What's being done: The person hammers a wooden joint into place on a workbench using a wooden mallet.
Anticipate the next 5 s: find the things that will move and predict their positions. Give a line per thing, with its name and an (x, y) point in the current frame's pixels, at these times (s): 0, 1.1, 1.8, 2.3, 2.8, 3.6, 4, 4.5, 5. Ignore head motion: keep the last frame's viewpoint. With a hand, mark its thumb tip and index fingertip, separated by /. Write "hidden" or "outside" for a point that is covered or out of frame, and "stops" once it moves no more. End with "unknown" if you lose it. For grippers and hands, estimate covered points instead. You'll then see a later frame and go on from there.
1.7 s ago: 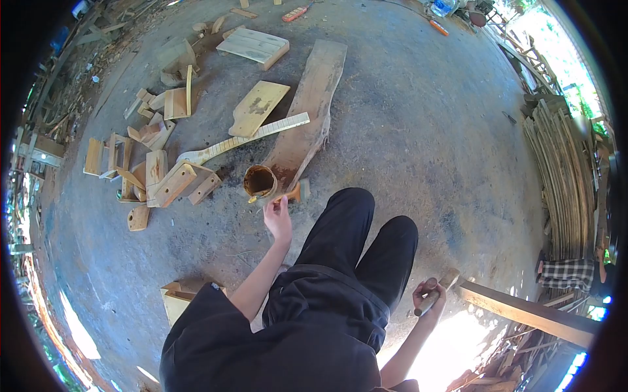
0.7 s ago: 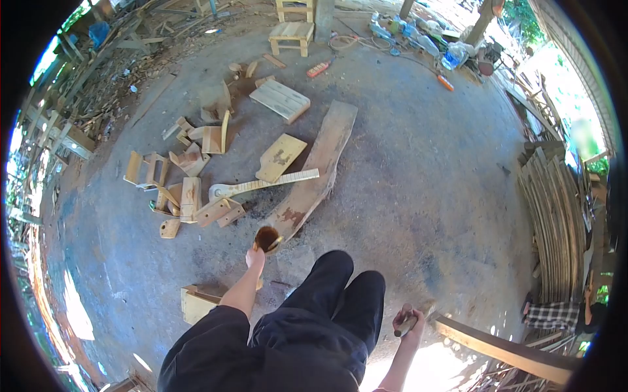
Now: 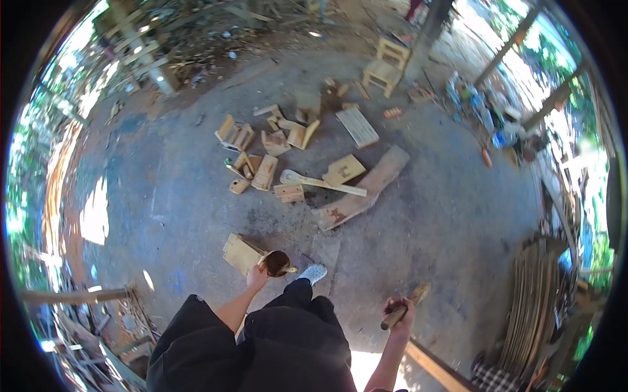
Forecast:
glue pot with applicator: (277, 264) outside outside (115, 374) stops
wooden club mallet: (406, 306) (202, 353) (126, 369) (107, 361) (105, 358) (112, 370) (127, 391) outside outside
wooden-handled chisel: (395, 301) (198, 355) (131, 374) (112, 367) (110, 363) (118, 376) outside outside outside
left hand: (266, 268)/(261, 269) outside outside (120, 380)/(123, 380) (121, 381)/(125, 380) outside outside outside outside
right hand: (405, 298)/(402, 300) (194, 351)/(197, 352) (126, 371)/(129, 372) (108, 363)/(109, 364) (107, 360)/(107, 360) (114, 373)/(115, 373) outside outside outside

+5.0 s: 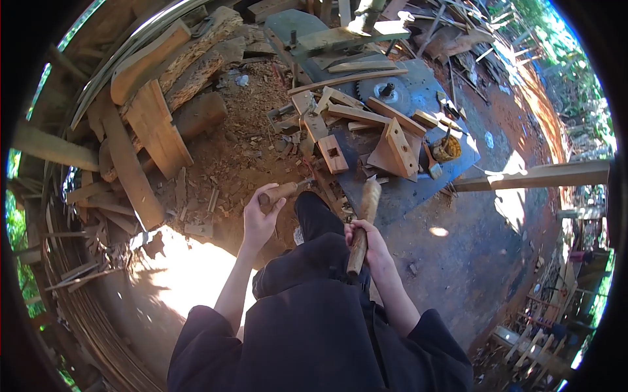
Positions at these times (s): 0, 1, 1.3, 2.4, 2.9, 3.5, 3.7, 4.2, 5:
wooden club mallet: (363, 227) (381, 198) (364, 199) (300, 171) stops
wooden-handled chisel: (284, 191) (331, 127) (331, 124) stops
left hand: (284, 199)/(276, 185) (330, 134)/(338, 124) (328, 129)/(338, 122) (327, 133)/(336, 126) (329, 133)/(338, 126) (325, 131)/(335, 125) (325, 131)/(335, 125) (326, 131)/(335, 124) (325, 132)/(335, 132)
right hand: (354, 220)/(354, 226) (386, 188)/(378, 191) (372, 192)/(362, 190) (312, 165)/(299, 163) stops

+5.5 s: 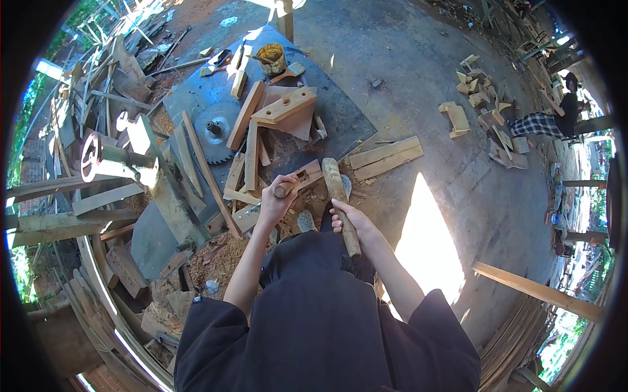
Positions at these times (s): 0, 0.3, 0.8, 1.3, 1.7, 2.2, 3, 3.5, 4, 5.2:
wooden club mallet: (341, 207) (344, 194) (320, 171) (309, 205) (316, 197) (361, 186) (346, 193) (307, 179) (328, 168) (356, 171)
wooden-handled chisel: (283, 189) (288, 186) (294, 179) (297, 178) (291, 179) (285, 179) (282, 174) (288, 176) (312, 165) (331, 160)
left hand: (296, 191)/(293, 180) (300, 188)/(296, 177) (307, 182)/(303, 172) (309, 181)/(305, 173) (308, 183)/(306, 176) (296, 175)/(293, 172) (296, 171)/(293, 168) (303, 173)/(300, 167) (318, 171)/(315, 161) (335, 164)/(329, 158)
right hand: (333, 199)/(333, 211) (336, 209)/(345, 207) (342, 218)/(356, 202) (344, 235)/(357, 218) (344, 234)/(360, 217) (361, 217)/(373, 213) (348, 218)/(360, 220) (325, 214)/(339, 200) (339, 211)/(355, 203) (357, 202)/(367, 202)

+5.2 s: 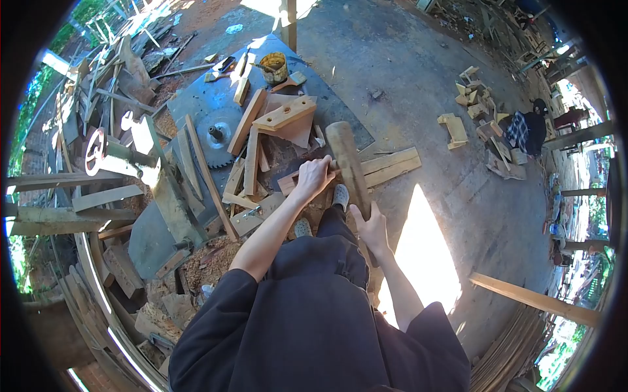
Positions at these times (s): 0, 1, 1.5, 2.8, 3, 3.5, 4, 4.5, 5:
wooden club mallet: (352, 177) (347, 197) (344, 195) (343, 198) (343, 197) (343, 200) (342, 200) (342, 200) (324, 172)
wooden-handled chisel: (329, 167) (278, 189) (279, 186) (286, 184) (283, 182) (278, 185) (283, 187) (288, 185) (296, 182)
left hand: (332, 171)/(326, 165) (289, 185)/(287, 183) (292, 182)/(290, 181) (297, 177)/(295, 176) (295, 176)/(293, 175) (288, 180)/(286, 178) (295, 182)/(293, 180) (297, 180)/(296, 178) (306, 179)/(301, 174)
right hand: (352, 207)/(362, 208) (351, 219)/(366, 218) (346, 215)/(357, 217) (344, 211)/(353, 216) (345, 211)/(354, 216) (344, 214)/(356, 219) (344, 215)/(356, 217) (343, 215)/(355, 217) (339, 214)/(355, 202)

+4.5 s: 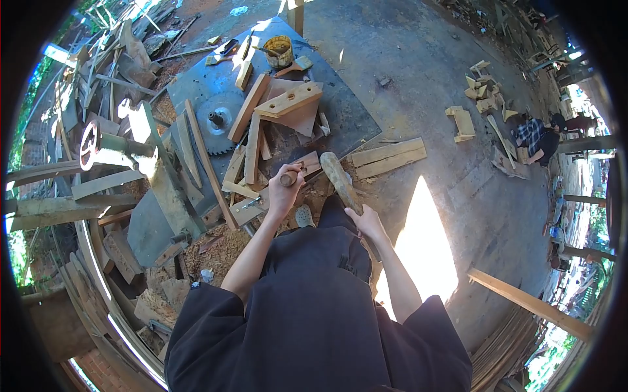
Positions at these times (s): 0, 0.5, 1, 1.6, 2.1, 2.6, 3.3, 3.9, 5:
wooden club mallet: (345, 193) (329, 167) (379, 169) (350, 172) (384, 169) (366, 180) (361, 185) (352, 185) (353, 167)
wooden-handled chisel: (289, 177) (298, 174) (316, 159) (323, 159) (286, 154) (273, 172) (278, 174) (294, 167) (325, 154)
left hand: (300, 172)/(298, 170) (309, 172)/(304, 166) (324, 160)/(316, 157) (334, 162)/(325, 159) (298, 154)/(296, 152) (286, 166)/(286, 165) (291, 166)/(292, 165) (306, 162)/(299, 160) (336, 153)/(329, 154)
right hand: (346, 209)/(358, 211) (343, 214)/(360, 200) (364, 212)/(376, 206) (357, 206)/(373, 202) (379, 206)/(384, 207) (366, 212)/(373, 217) (361, 217)/(368, 223) (354, 217)/(362, 220) (354, 200)/(366, 198)

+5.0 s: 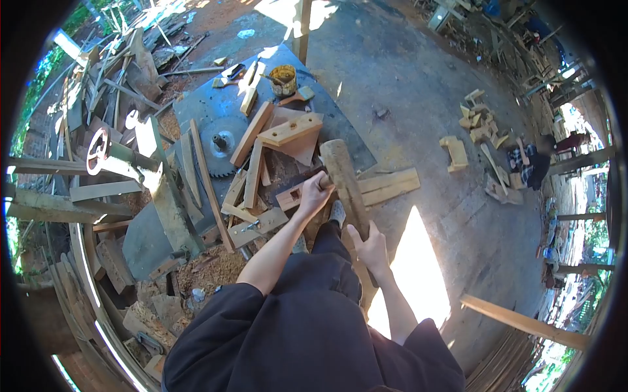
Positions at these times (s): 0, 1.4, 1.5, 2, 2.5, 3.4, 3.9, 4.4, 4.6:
wooden club mallet: (349, 197) (353, 212) (354, 209) (364, 200) (368, 199) (368, 199) (392, 197) (372, 201) (370, 197)
wooden-handled chisel: (323, 183) (298, 184) (306, 185) (323, 192) (324, 192) (326, 188) (317, 189) stops
left hand: (334, 183)/(327, 184) (311, 181)/(307, 186) (318, 184)/(312, 188) (331, 192)/(324, 188) (334, 193)/(326, 191) (336, 189)/(329, 186) (326, 187)/(319, 186) stops
right hand: (350, 228)/(360, 226) (352, 242)/(358, 245) (352, 241)/(358, 244) (360, 230)/(365, 230) (361, 235)/(368, 234) (360, 228)/(361, 232) (384, 220)/(382, 226) (368, 228)/(370, 234) (367, 226)/(369, 232)

